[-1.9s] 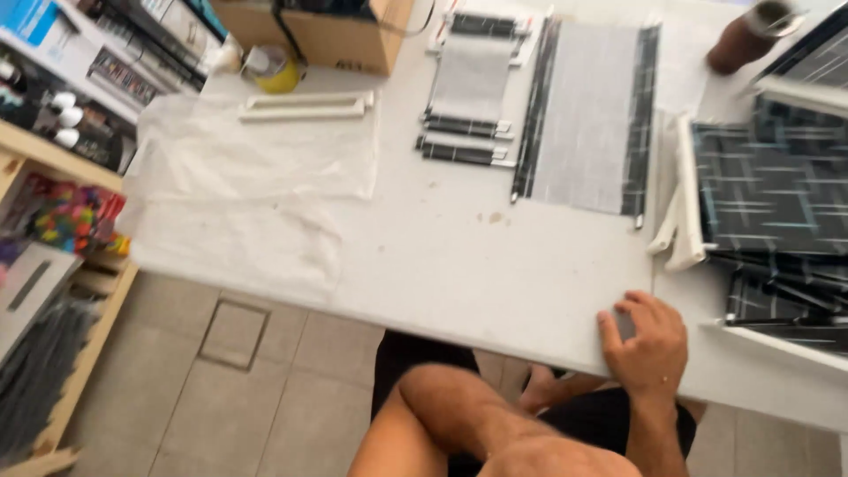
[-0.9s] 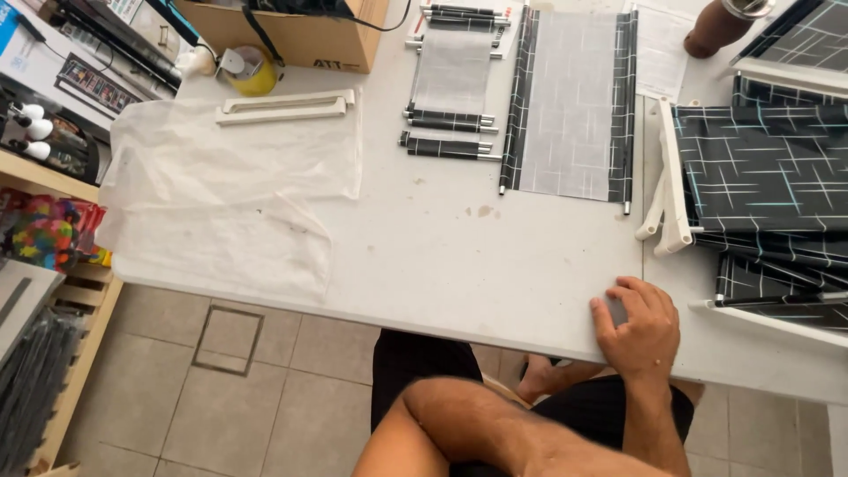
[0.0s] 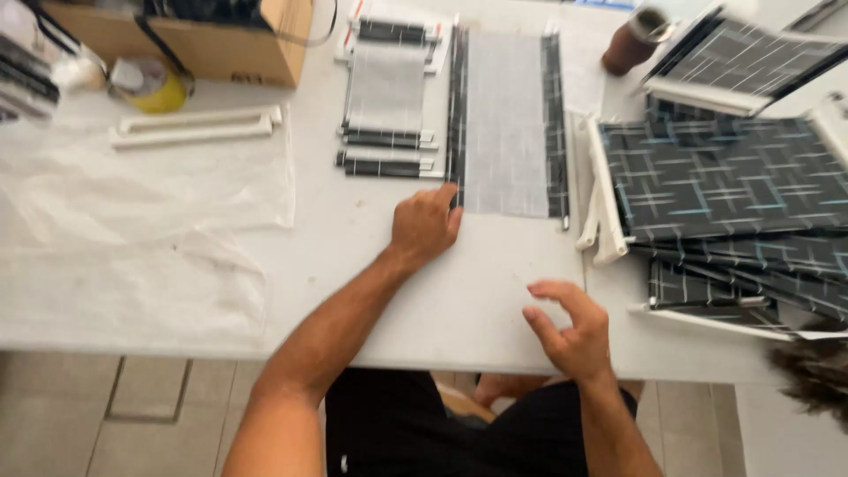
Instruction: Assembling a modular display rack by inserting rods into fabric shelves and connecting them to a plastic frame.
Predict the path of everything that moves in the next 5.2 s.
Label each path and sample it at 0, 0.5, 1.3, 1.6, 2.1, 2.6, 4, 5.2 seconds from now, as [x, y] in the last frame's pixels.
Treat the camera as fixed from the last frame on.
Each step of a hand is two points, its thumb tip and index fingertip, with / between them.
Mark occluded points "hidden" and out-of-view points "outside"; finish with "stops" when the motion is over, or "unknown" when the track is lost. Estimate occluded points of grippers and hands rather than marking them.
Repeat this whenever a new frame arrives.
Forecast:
black patterned fabric shelf with rods: [507, 123] [490, 97] [502, 99] [507, 111] [507, 163] [464, 240] [361, 267] [340, 264]
white plastic side bracket: [192, 134] [192, 134] [192, 134] [192, 134] [192, 134] [192, 134] [192, 134] [491, 260]
left hand: [457, 209]/[451, 195] [458, 200]/[452, 193] [454, 191]/[439, 171] [454, 192]/[437, 169] [433, 214]/[422, 193] [422, 325]/[432, 308] [236, 246]/[244, 221] [513, 371]/[495, 367]
right hand: [527, 306]/[534, 293] [443, 240]/[461, 248] [425, 249]/[442, 252] [424, 242]/[445, 251] [441, 295]/[462, 305] [482, 291]/[491, 314] [467, 344]/[474, 314] [531, 322]/[497, 291]

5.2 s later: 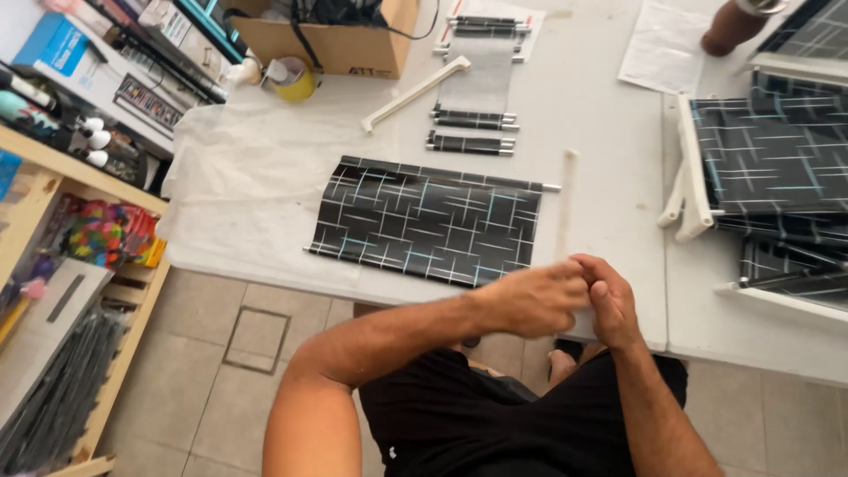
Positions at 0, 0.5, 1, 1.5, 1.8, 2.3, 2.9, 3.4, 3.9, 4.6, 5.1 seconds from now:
black patterned fabric shelf with rods: [427, 223] [427, 223] [432, 215] [427, 207] [424, 211] [424, 214] [431, 203] stops
white plastic side bracket: [566, 225] [604, 276] [599, 232] [592, 233] [586, 232] [575, 233] [576, 218] [567, 213] stops
left hand: [579, 323]/[562, 320] [551, 190]/[557, 191] [540, 169]/[539, 168] [547, 165]/[544, 173] [543, 163]/[544, 174] [536, 168]/[543, 177] [540, 206]/[542, 211] [533, 258]/[543, 266] [544, 269]/[539, 269] [544, 263]/[541, 272] [544, 266]/[545, 276]
right hand: [602, 279]/[570, 255] [605, 248]/[613, 221] [605, 187]/[609, 163] [585, 197]/[586, 158] [580, 197]/[581, 160] [571, 201]/[580, 161] [569, 205]/[597, 159] [574, 201]/[596, 186] [555, 289]/[575, 244] [555, 288]/[570, 251] [556, 296]/[570, 264]

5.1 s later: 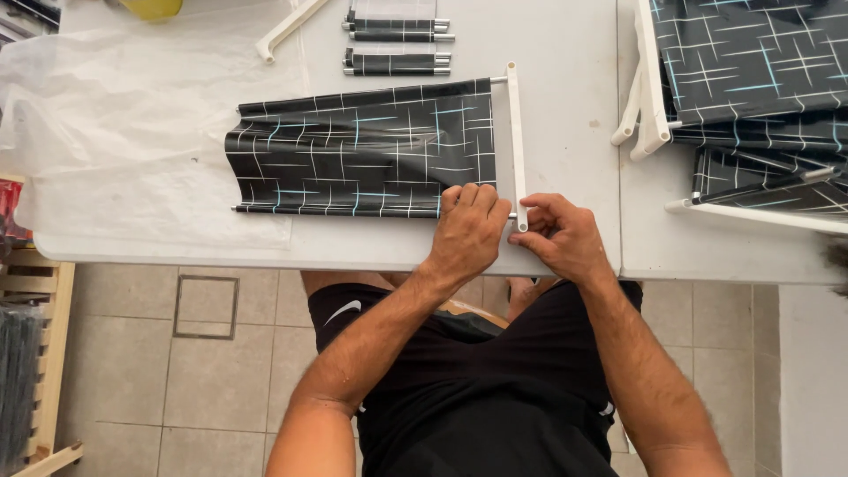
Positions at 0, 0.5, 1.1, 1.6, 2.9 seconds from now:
black patterned fabric shelf with rods: [364, 150] [368, 152] [370, 155] [379, 167] [465, 131]
white plastic side bracket: [517, 148] [518, 147] [520, 151] [530, 168] [459, 198]
left hand: [495, 210]/[496, 220] [496, 211]/[495, 221] [478, 225]/[480, 209] [356, 255]/[351, 237] [373, 182]/[368, 184]
right hand: [510, 240]/[523, 204] [500, 236]/[525, 238] [509, 233]/[532, 200] [519, 219]/[535, 172] [534, 198]/[555, 152]

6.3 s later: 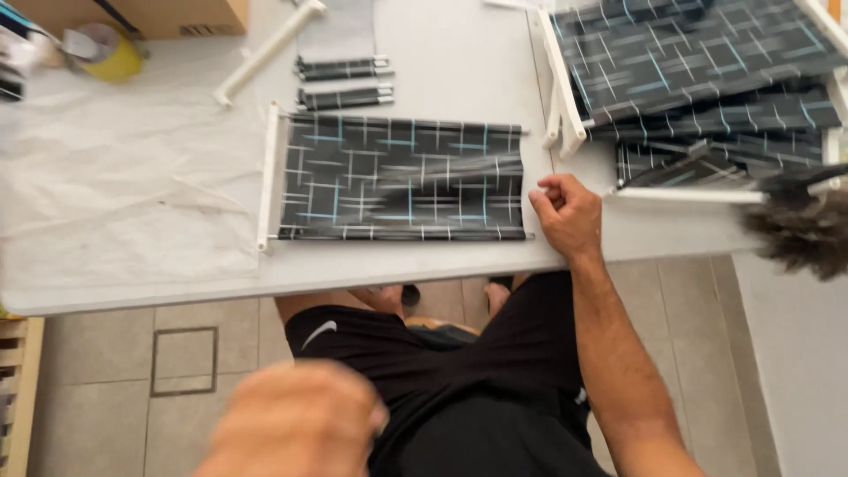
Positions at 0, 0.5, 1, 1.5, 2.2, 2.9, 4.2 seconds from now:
black patterned fabric shelf with rods: [401, 179] [401, 179] [401, 179] [401, 179] [414, 179] [372, 204] [352, 173]
white plastic side bracket: [269, 178] [269, 178] [269, 178] [269, 178] [267, 172] [207, 208] hidden
left hand: [353, 443]/outside [433, 397]/[451, 401] [452, 410]/[471, 411] [395, 300]/[400, 286] [251, 219]/[255, 212] [215, 253]/[222, 256] [218, 99]/[214, 94]
right hand: [535, 192]/[538, 187] [530, 197]/[533, 192] [527, 196]/[531, 188] [526, 199]/[534, 189] [519, 207]/[524, 192] [518, 213]/[521, 197] [516, 204]/[520, 193]

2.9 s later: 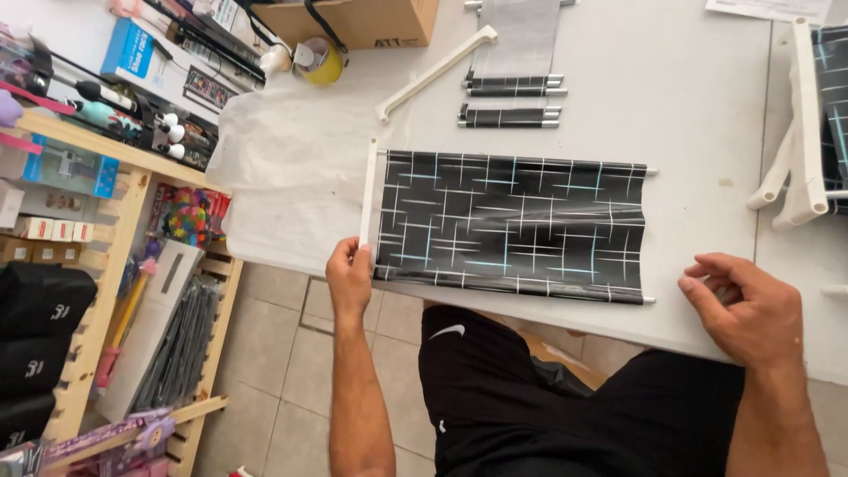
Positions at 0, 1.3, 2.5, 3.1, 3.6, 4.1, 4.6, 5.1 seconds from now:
black patterned fabric shelf with rods: [511, 227] [498, 185] [484, 184] [483, 197] stops
white plastic side bracket: [367, 205] hidden [360, 195] [363, 185] stops
white plastic side bracket: [436, 72] [440, 64] [707, 217] [694, 222] [685, 220] stops
left hand: [365, 248]/[370, 251] [395, 105]/[392, 100] [615, 254]/[615, 231] [619, 259]/[615, 262] [619, 269]/[617, 267] stops
right hand: [687, 279]/[696, 261] [687, 268]/[696, 255] [682, 225]/[678, 204] [660, 236]/[670, 208] [651, 232]/[660, 210] stops

